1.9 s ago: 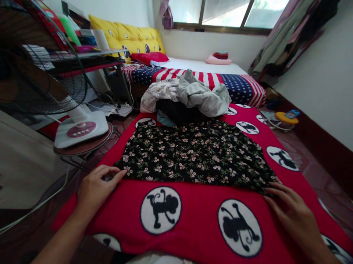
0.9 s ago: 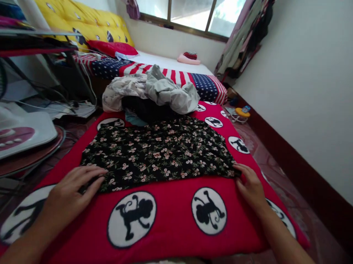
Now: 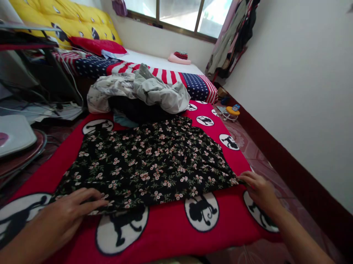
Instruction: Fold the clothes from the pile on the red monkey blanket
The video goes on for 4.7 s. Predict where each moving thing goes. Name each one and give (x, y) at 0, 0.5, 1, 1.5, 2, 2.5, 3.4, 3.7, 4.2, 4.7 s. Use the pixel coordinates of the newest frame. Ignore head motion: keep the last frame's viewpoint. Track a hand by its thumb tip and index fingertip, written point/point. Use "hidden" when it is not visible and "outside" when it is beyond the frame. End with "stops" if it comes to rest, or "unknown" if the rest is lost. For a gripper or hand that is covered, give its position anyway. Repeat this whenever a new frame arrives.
black floral dress: (152, 165) (147, 167) (146, 168) (148, 167) (146, 166) (156, 163) (151, 171) (154, 177) (158, 175) (144, 170)
left hand: (84, 209)/(106, 197) (86, 190)/(89, 174) (85, 193)/(82, 191) (80, 193)/(79, 187) (74, 182)/(71, 178) (106, 145)/(98, 133) (165, 157)/(168, 147) (165, 157)/(168, 147) (166, 157)/(168, 147) (109, 136)/(128, 132)
right hand: (246, 181)/(236, 180) (186, 150)/(181, 148) (177, 148)/(175, 147) (213, 137)/(219, 135) (199, 156)/(201, 157) (173, 159)/(170, 160) (197, 143)/(195, 140) (199, 142)/(198, 137) (224, 114)/(224, 117) (173, 153)/(171, 142)

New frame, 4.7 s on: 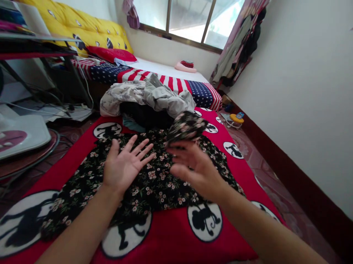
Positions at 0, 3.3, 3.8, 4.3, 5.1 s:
black floral dress: (154, 175) (151, 172) (150, 169) (153, 172) (152, 161)
right hand: (182, 160)/(180, 149) (178, 172)/(180, 161) (193, 160)/(190, 160) (185, 171)/(185, 170) (189, 171)/(189, 170)

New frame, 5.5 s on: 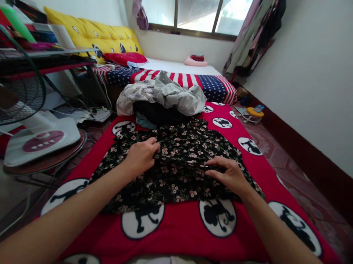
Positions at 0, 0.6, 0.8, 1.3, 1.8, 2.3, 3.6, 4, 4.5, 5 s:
black floral dress: (171, 163) (166, 163) (165, 164) (165, 161) (167, 161) (173, 158) (169, 150) (168, 151) (175, 157) (174, 162)
left hand: (152, 154)/(156, 153) (118, 132)/(122, 129) (118, 128)/(124, 124) (113, 162)/(117, 168) (122, 178)/(115, 178) (166, 162)/(166, 162) (180, 186)/(185, 165) (180, 186)/(185, 166) (182, 189)/(185, 165) (125, 179)/(126, 161)
right hand: (205, 171)/(205, 166) (214, 153)/(215, 153) (209, 149)/(210, 152) (218, 168)/(214, 167) (229, 177)/(226, 181) (215, 163)/(218, 166) (250, 185)/(253, 185) (263, 193)/(264, 193) (219, 176)/(216, 163) (190, 185)/(185, 171)

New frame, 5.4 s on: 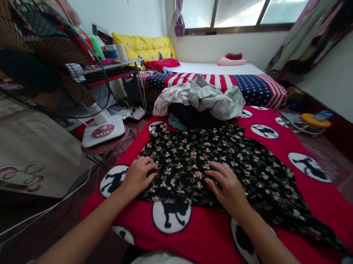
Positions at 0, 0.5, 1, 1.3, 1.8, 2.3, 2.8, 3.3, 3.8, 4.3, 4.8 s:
black floral dress: (201, 167) (214, 163) (219, 165) (218, 161) (215, 160) (211, 166) (210, 161) stops
left hand: (156, 171)/(157, 171) (175, 189)/(180, 165) (172, 181)/(172, 173) (161, 188)/(159, 181) (141, 168)/(141, 159) (154, 170)/(151, 176) (157, 193)/(156, 189) (139, 190)/(141, 192) (136, 195)/(137, 188) (137, 155)/(134, 147) (142, 163)/(143, 165)
right hand: (207, 178)/(204, 174) (194, 166)/(192, 167) (199, 164)/(199, 166) (203, 161)/(203, 162) (190, 174)/(193, 170) (180, 187)/(178, 187) (202, 167)/(201, 167) (205, 164)/(205, 165) (204, 164)/(205, 165) (205, 163)/(205, 160) (185, 185)/(185, 188)

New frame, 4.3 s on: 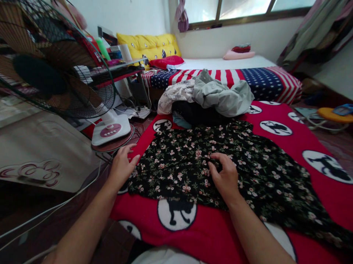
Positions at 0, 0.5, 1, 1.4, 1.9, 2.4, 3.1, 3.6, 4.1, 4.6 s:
black floral dress: (212, 158) (214, 160) (213, 161) (213, 156) (209, 165) (217, 175) (214, 175) (212, 176) (207, 179) (201, 174)
left hand: (142, 153)/(139, 145) (147, 160)/(148, 162) (144, 154)/(144, 154) (163, 157)/(166, 157) (197, 135)/(192, 129) (206, 162)/(210, 160) (203, 164)/(211, 163) (203, 164)/(211, 162) (202, 165)/(204, 162) (167, 139)/(171, 139)
right hand: (211, 161)/(210, 158) (189, 182)/(190, 185) (188, 187)/(188, 188) (210, 165)/(207, 163) (209, 164)/(206, 165) (232, 155)/(229, 149) (227, 127)/(232, 123) outside/(352, 147) (272, 164)/(272, 161) (252, 163)/(251, 163)

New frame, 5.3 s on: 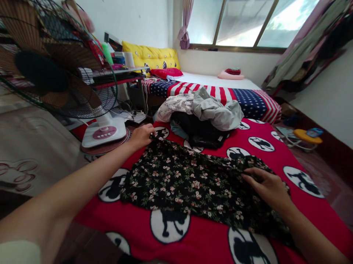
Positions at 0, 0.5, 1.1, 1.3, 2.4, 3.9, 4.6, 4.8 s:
black floral dress: (196, 183) (197, 184) (198, 186) (198, 185) (192, 186) (194, 184) (203, 181) (197, 179)
left hand: (152, 137)/(154, 136) (137, 153)/(141, 158) (161, 171)/(163, 172) (179, 168)/(175, 169) (186, 158)/(186, 155) (185, 159)/(185, 154) (254, 205)/(245, 157) (249, 199)/(248, 185)
right hand: (243, 175)/(243, 172) (253, 201)/(250, 195) (257, 214)/(251, 211) (265, 186)/(263, 188) (270, 172)/(268, 172) (308, 207)/(305, 203) (326, 183)/(332, 176) (280, 193)/(270, 168)

